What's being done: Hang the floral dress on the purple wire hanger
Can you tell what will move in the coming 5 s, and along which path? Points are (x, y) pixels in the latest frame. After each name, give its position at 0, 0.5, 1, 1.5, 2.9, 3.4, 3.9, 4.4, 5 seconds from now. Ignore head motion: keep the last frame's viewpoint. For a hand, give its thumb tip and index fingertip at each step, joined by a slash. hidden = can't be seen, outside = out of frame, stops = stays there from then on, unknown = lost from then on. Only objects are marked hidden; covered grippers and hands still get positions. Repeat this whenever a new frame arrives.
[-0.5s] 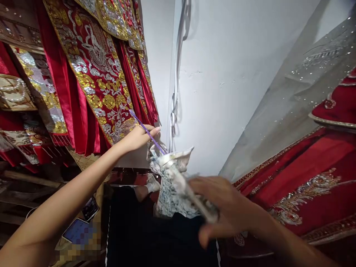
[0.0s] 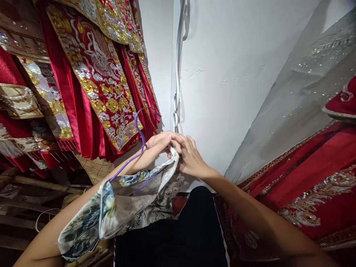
floral dress: (128, 204) (164, 156) (175, 161) (167, 159) (172, 151) (174, 154) (173, 153) (174, 156) (172, 156)
purple wire hanger: (142, 163) (169, 111) (177, 121) stops
right hand: (174, 160)/(173, 137) (196, 123)/(194, 107) (199, 154)/(206, 141) (181, 171)/(181, 174) (182, 141)/(180, 148) (184, 130)/(183, 135) (182, 133)/(181, 137) (179, 133)/(178, 138) (173, 136)/(175, 142)

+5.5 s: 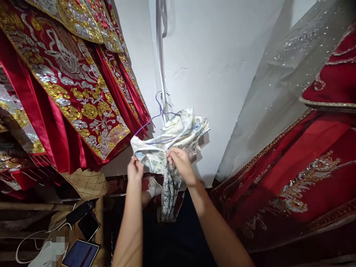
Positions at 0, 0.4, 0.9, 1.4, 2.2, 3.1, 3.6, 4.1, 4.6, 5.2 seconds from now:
floral dress: (171, 152) (173, 166) (168, 195) (172, 177) (165, 173) (163, 162) (172, 163) (167, 162) (165, 166) (160, 204)
purple wire hanger: (162, 125) (162, 125) (162, 125) (162, 125) (162, 125) (160, 120) (157, 119) (158, 119) (140, 126) (154, 159)
left hand: (136, 151)/(135, 158) (156, 165)/(158, 169) (164, 165)/(167, 164) (156, 183)/(160, 179) (145, 167)/(140, 174) (139, 126)/(144, 124) (135, 123)/(136, 124) (138, 124)/(138, 123) (148, 123)/(144, 129) (170, 144)/(170, 129)
right hand: (168, 151)/(168, 157) (182, 168)/(183, 175) (161, 189)/(157, 182) (166, 134)/(162, 129) (174, 137)/(175, 140) (189, 131)/(192, 118) (198, 130)/(195, 133) (200, 130)/(187, 129) (189, 126)/(173, 136) (163, 159)/(162, 133)

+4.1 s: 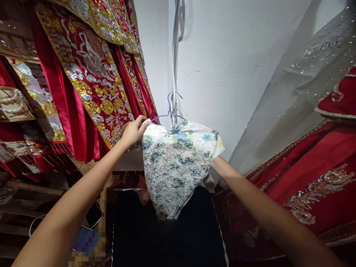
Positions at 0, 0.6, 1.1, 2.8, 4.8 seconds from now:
floral dress: (174, 162) (171, 165) (165, 200) (169, 158) (176, 157)
purple wire hanger: (170, 119) (152, 125) (167, 155) (178, 123) (178, 123)
left hand: (149, 124)/(148, 122) (158, 123)/(153, 128) (180, 144)/(180, 130) (161, 175)/(157, 167) (153, 122)/(156, 123)
right hand: (208, 133)/(195, 132) (199, 128)/(182, 137) (169, 158)/(171, 134) (192, 167)/(187, 168) (182, 147)/(180, 152)

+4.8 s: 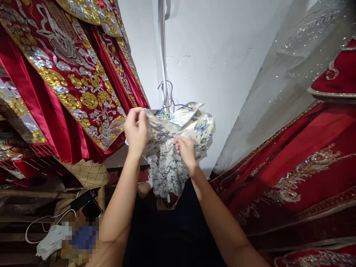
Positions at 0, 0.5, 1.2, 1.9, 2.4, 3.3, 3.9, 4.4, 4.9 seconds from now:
floral dress: (170, 148) (174, 157) (172, 176) (165, 165) (163, 159) (160, 169) (178, 153) (171, 153) (179, 146)
purple wire hanger: (171, 109) (171, 109) (171, 109) (171, 109) (171, 109) (175, 120) (168, 112) (167, 109) (183, 90)
left hand: (142, 113)/(146, 114) (154, 163)/(154, 161) (166, 172)/(168, 171) (139, 154)/(140, 154) (132, 128)/(137, 124) (146, 121)/(153, 116) (141, 115)/(141, 116) (142, 117)/(138, 125) (151, 96)/(151, 92)
right hand: (176, 138)/(174, 143) (177, 162)/(176, 170) (168, 157)/(166, 154) (196, 136)/(193, 137) (193, 137)/(193, 139) (182, 143)/(175, 140) (209, 123)/(204, 128) (210, 130)/(201, 131) (227, 115)/(222, 119)

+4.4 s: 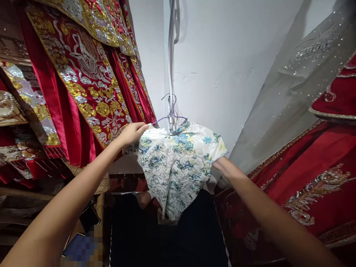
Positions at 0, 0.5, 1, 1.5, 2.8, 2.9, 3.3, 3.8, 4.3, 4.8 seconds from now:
floral dress: (175, 163) (184, 157) (138, 193) (162, 187) (169, 160) (171, 162) (165, 156) stops
purple wire hanger: (172, 121) (189, 105) (154, 155) (157, 157) (170, 127) stops
left hand: (148, 127)/(144, 134) (159, 109)/(158, 104) (157, 135)/(152, 151) (160, 136)/(159, 143) (154, 143)/(150, 139) (154, 144)/(152, 142) (155, 160)/(152, 162) (172, 156)/(174, 151) (168, 179)/(168, 176) (162, 183)/(163, 179)
right hand: (214, 143)/(205, 143) (230, 130)/(226, 133) (181, 166)/(178, 137) (174, 149)/(171, 135) (195, 140)/(191, 121) (188, 147)/(188, 129) (169, 154)/(172, 159) (173, 171)/(171, 185) (171, 173)/(171, 181) unknown

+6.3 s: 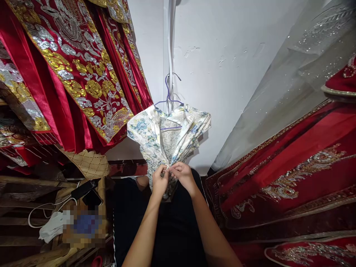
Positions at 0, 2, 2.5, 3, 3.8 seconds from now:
floral dress: (169, 145) (168, 149) (172, 167) (170, 170) (175, 156)
right hand: (170, 168)/(172, 170) (171, 143)/(172, 145) (181, 139)/(173, 149) (171, 148)/(169, 145) (193, 129)/(190, 130)

